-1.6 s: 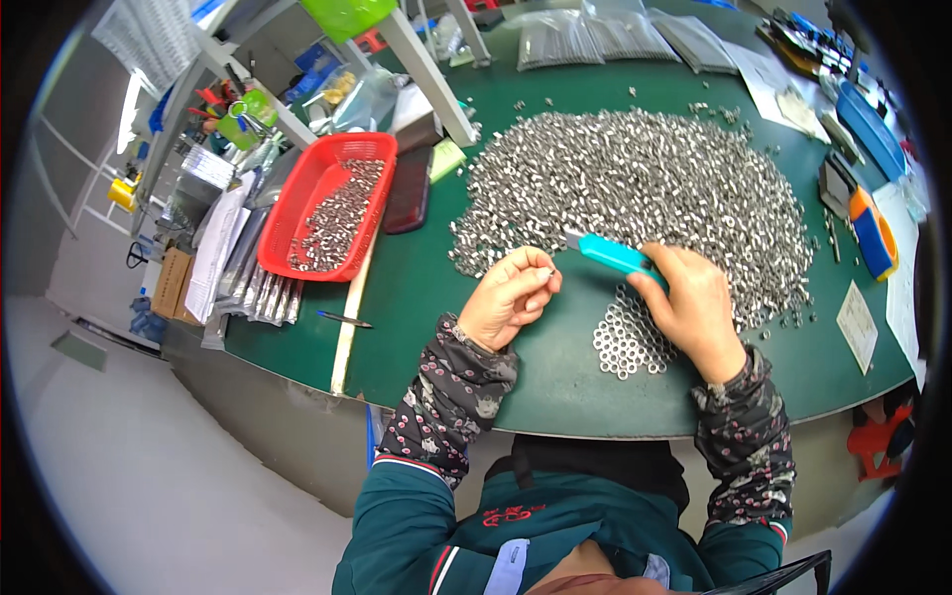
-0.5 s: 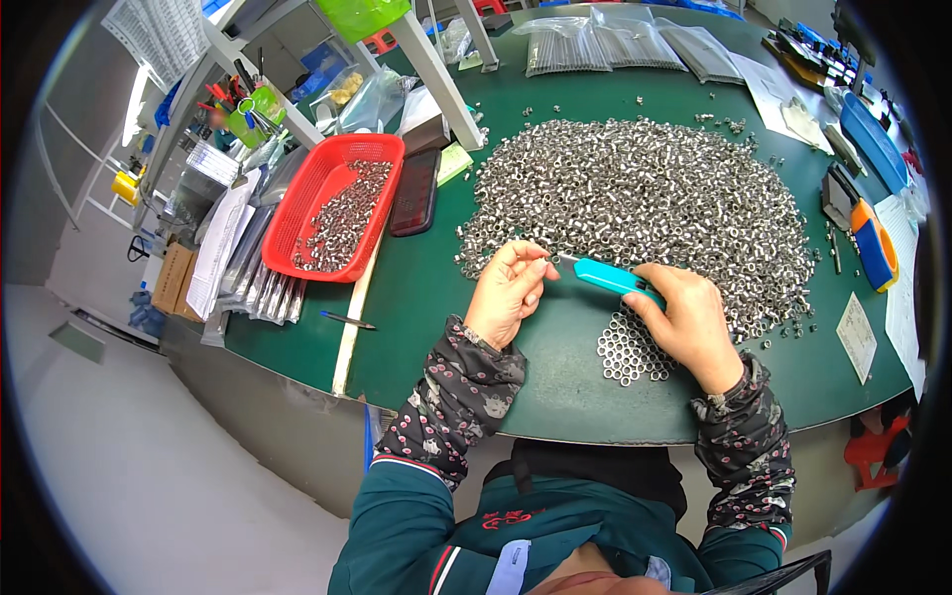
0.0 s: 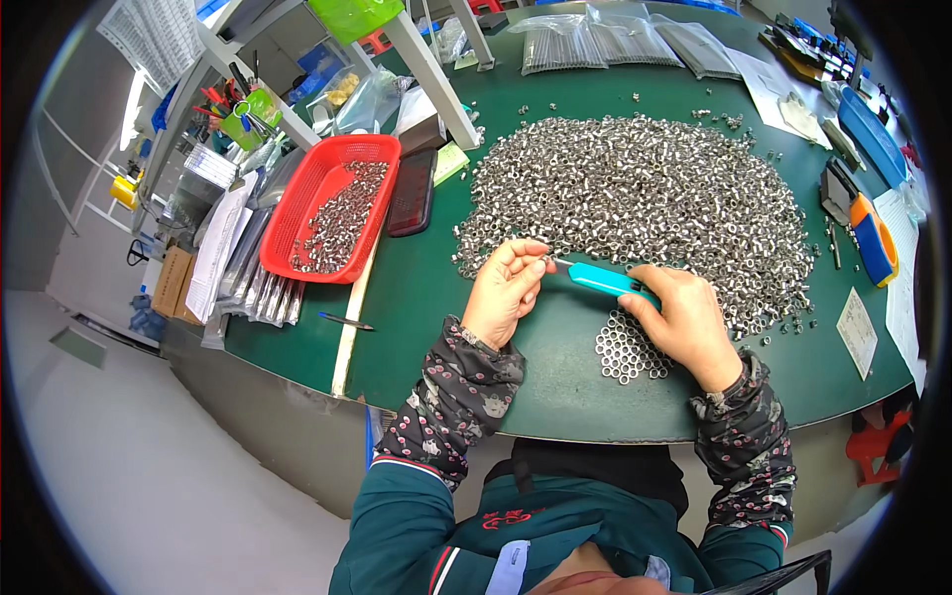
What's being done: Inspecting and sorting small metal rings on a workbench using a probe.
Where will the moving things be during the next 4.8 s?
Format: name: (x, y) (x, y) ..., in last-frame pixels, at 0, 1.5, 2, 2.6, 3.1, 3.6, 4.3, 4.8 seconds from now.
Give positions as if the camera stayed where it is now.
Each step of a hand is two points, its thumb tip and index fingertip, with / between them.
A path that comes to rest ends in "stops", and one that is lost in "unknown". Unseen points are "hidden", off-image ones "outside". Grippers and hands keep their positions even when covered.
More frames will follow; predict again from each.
small metal ring: (546, 257) (544, 262) (542, 261) (544, 258) (544, 264) (542, 269) (542, 274) (542, 284)
left hand: (541, 261)/(542, 250) (537, 263)/(542, 255) (533, 262)/(540, 256) (536, 261)/(540, 255) (532, 259)/(540, 258) (532, 260)/(541, 263) (535, 257)/(541, 270) (538, 266)/(539, 283)

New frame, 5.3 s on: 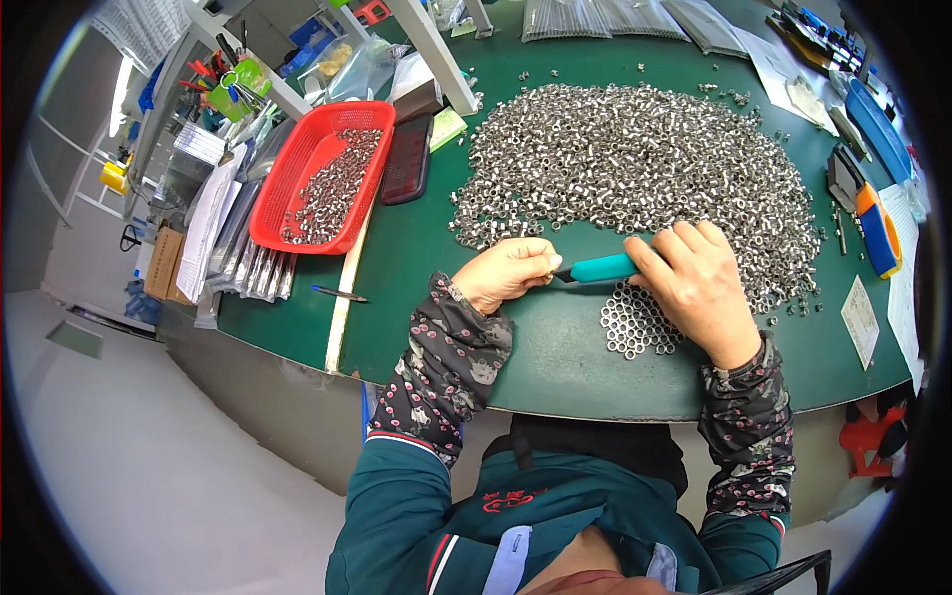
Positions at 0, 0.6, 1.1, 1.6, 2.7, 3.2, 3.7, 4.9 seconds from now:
teal utility knife: (607, 268) (611, 259) (605, 256) (602, 262) (603, 253) (615, 246) (637, 212) (608, 253)
small metal ring: (555, 271) (557, 264) (545, 231) (548, 237) (546, 238) (536, 230) (582, 251) (545, 222)
left hand: (560, 258)/(553, 273) (561, 256)/(554, 271) (534, 228)/(539, 224) (537, 234)/(543, 228) (537, 236)/(544, 238) (523, 219)/(539, 237) (571, 240)/(579, 244) (529, 221)/(539, 216)
right hand: (643, 279)/(642, 248) (654, 264)/(646, 239) (627, 276)/(635, 254) (624, 282)/(627, 273) (632, 273)/(637, 244) (644, 273)/(651, 242) (660, 242)/(673, 215) (629, 276)/(640, 250)

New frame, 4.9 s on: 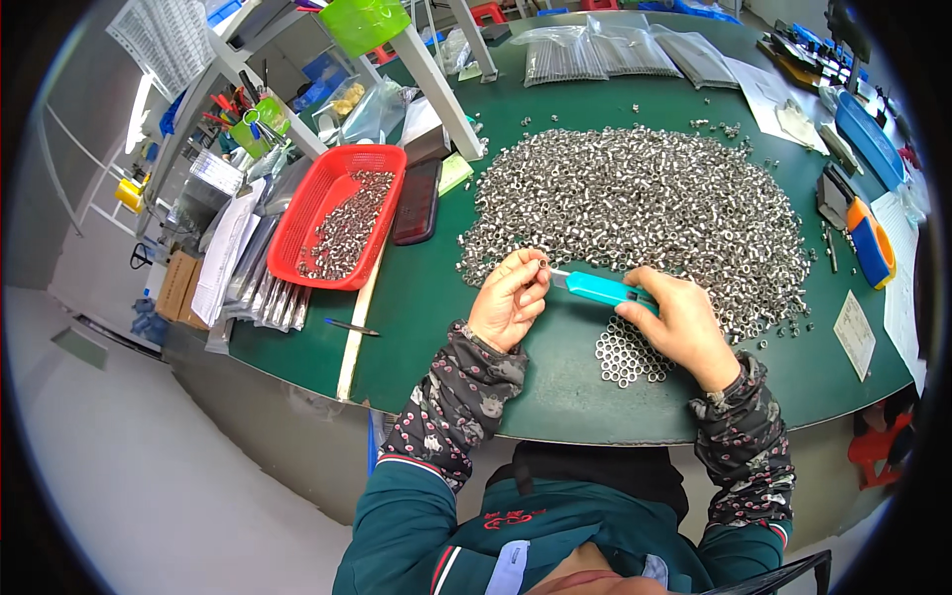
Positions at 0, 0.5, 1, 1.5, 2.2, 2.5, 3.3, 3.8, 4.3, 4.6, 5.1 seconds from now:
small metal ring: (544, 263) (551, 267) (550, 270) (550, 271) (549, 277) (547, 282) (554, 306) (558, 303) (546, 268) (548, 266) (546, 274)
left hand: (530, 262)/(539, 258) (538, 266)/(549, 261) (539, 265)/(549, 264) (539, 264)/(550, 267) (540, 266)/(549, 275) (540, 265)/(547, 278) (554, 293)/(546, 309) (562, 297)/(552, 312) (535, 263)/(542, 260) (536, 268)/(543, 261) (536, 271)/(544, 268)
right hand: (622, 311)/(632, 287) (619, 311)/(629, 296) (619, 310)/(631, 291) (621, 309)/(633, 288) (620, 312)/(633, 289) (621, 314)/(633, 293) (635, 313)/(641, 290) (649, 298)/(645, 282) (621, 311)/(633, 296) stops

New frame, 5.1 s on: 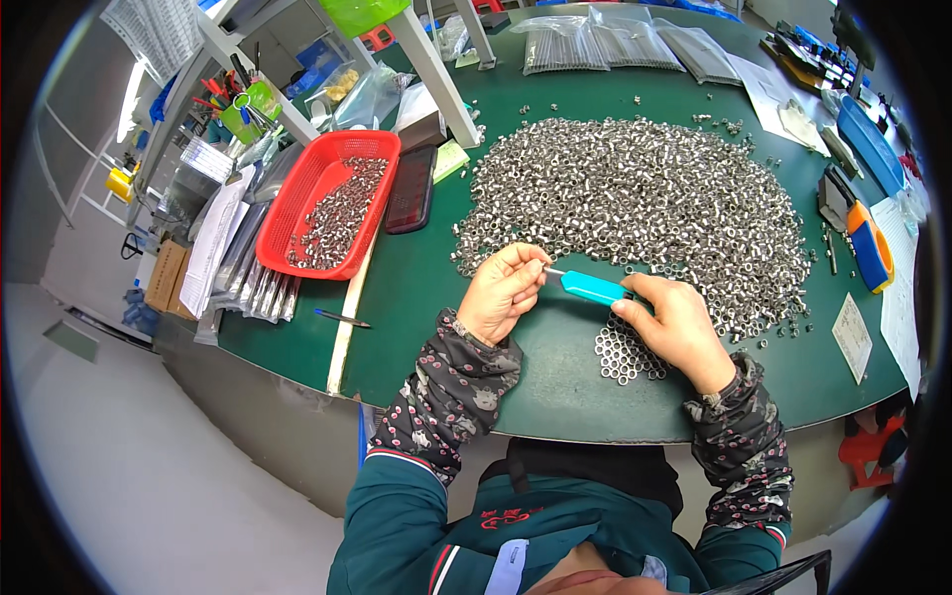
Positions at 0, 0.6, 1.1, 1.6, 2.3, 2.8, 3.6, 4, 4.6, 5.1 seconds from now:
teal utility knife: (598, 290) (602, 284) (615, 292) (602, 286) (602, 288) (609, 279) (603, 286) (603, 289) (601, 287) (634, 237)
right hand: (617, 307)/(628, 296) (621, 304)/(635, 282) (634, 307)/(641, 285) (625, 305)/(637, 283) (622, 306)/(634, 288) (627, 298)/(640, 278) (619, 304)/(633, 291) (620, 305)/(630, 300) (619, 307)/(631, 297) (651, 264)/(660, 253)

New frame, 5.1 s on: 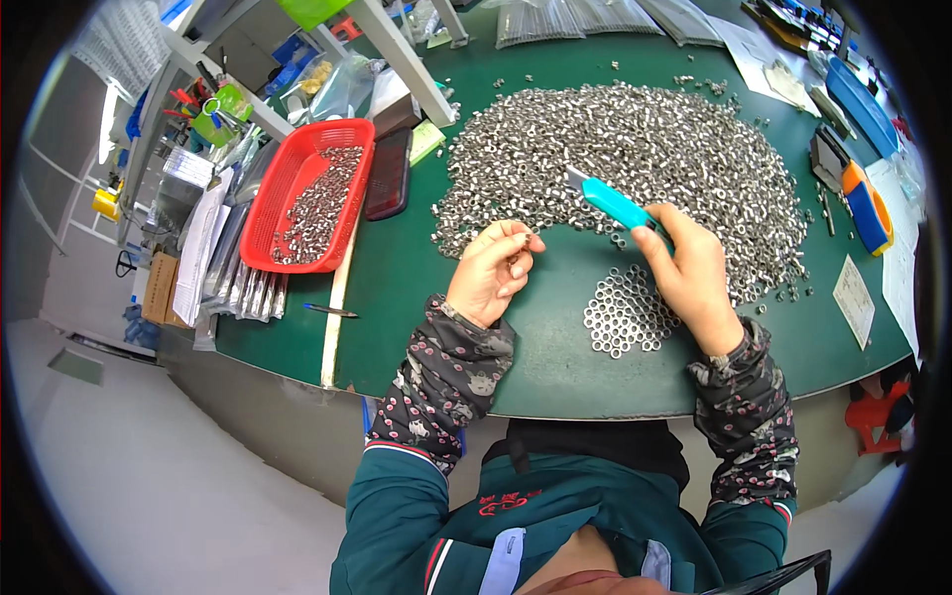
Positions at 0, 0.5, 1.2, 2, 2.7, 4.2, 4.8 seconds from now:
teal utility knife: (617, 205) (619, 196) (630, 207) (626, 218) (595, 248) (586, 259) (587, 261)
small metal ring: (533, 235) (609, 265) hidden hidden hidden hidden hidden
small metal ring: hidden hidden hidden (409, 189) (529, 222) (534, 243) (533, 252)
left hand: (518, 235)/(525, 234) (599, 278)/(610, 264) (448, 223)/(449, 218) (403, 190)/(404, 191) (511, 222)/(522, 222) (521, 231)/(528, 242) (526, 236)/(526, 254)
right hand: (636, 232)/(646, 220) (641, 224)/(649, 210) (649, 232)/(655, 220) (645, 239)/(653, 226) (616, 267)/(628, 250) (606, 278)/(622, 263) (614, 279)/(621, 252)

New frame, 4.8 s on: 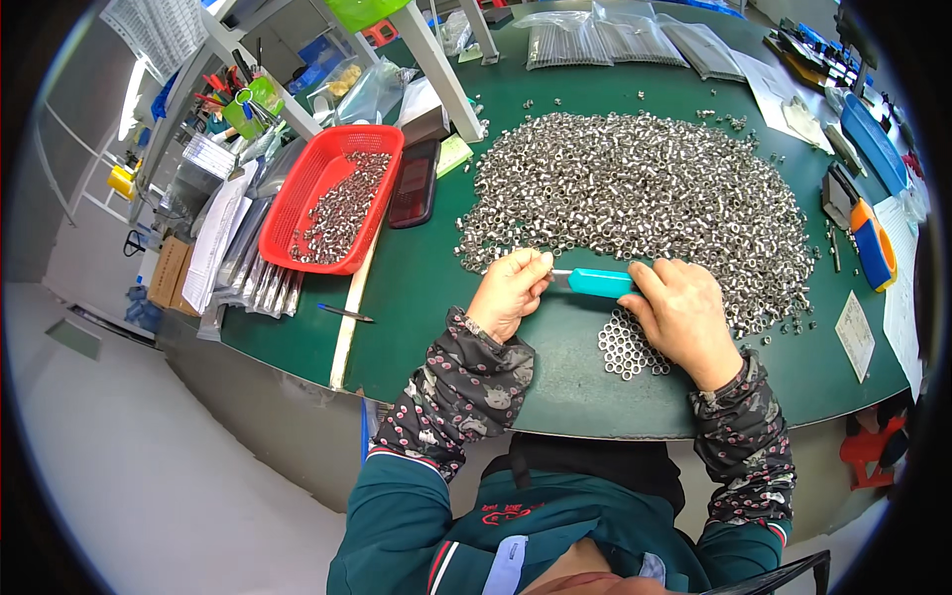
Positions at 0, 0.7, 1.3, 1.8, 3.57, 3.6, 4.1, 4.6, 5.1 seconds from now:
teal utility knife: (604, 283) (610, 283) (615, 270) (604, 282) (615, 267) (614, 270) (621, 264) (612, 273) (609, 276)
small metal ring: (552, 271) (560, 285) (554, 257) (548, 253) (547, 254) (546, 254) (542, 254) (545, 251) (552, 254)
left hand: (546, 255)/(545, 272) (557, 273)/(550, 289) (547, 257)/(553, 263) (540, 255)/(545, 248) (535, 250)/(547, 259) (534, 249)/(545, 258) (529, 246)/(542, 257) (536, 251)/(547, 242) (541, 256)/(549, 248)
right hand: (629, 302)/(638, 276) (644, 289)/(647, 267) (645, 288)/(652, 263) (624, 299)/(633, 291) (637, 290)/(650, 263) (638, 290)/(652, 263) (645, 285)/(654, 262) (637, 295)/(650, 271) (630, 297)/(643, 273)

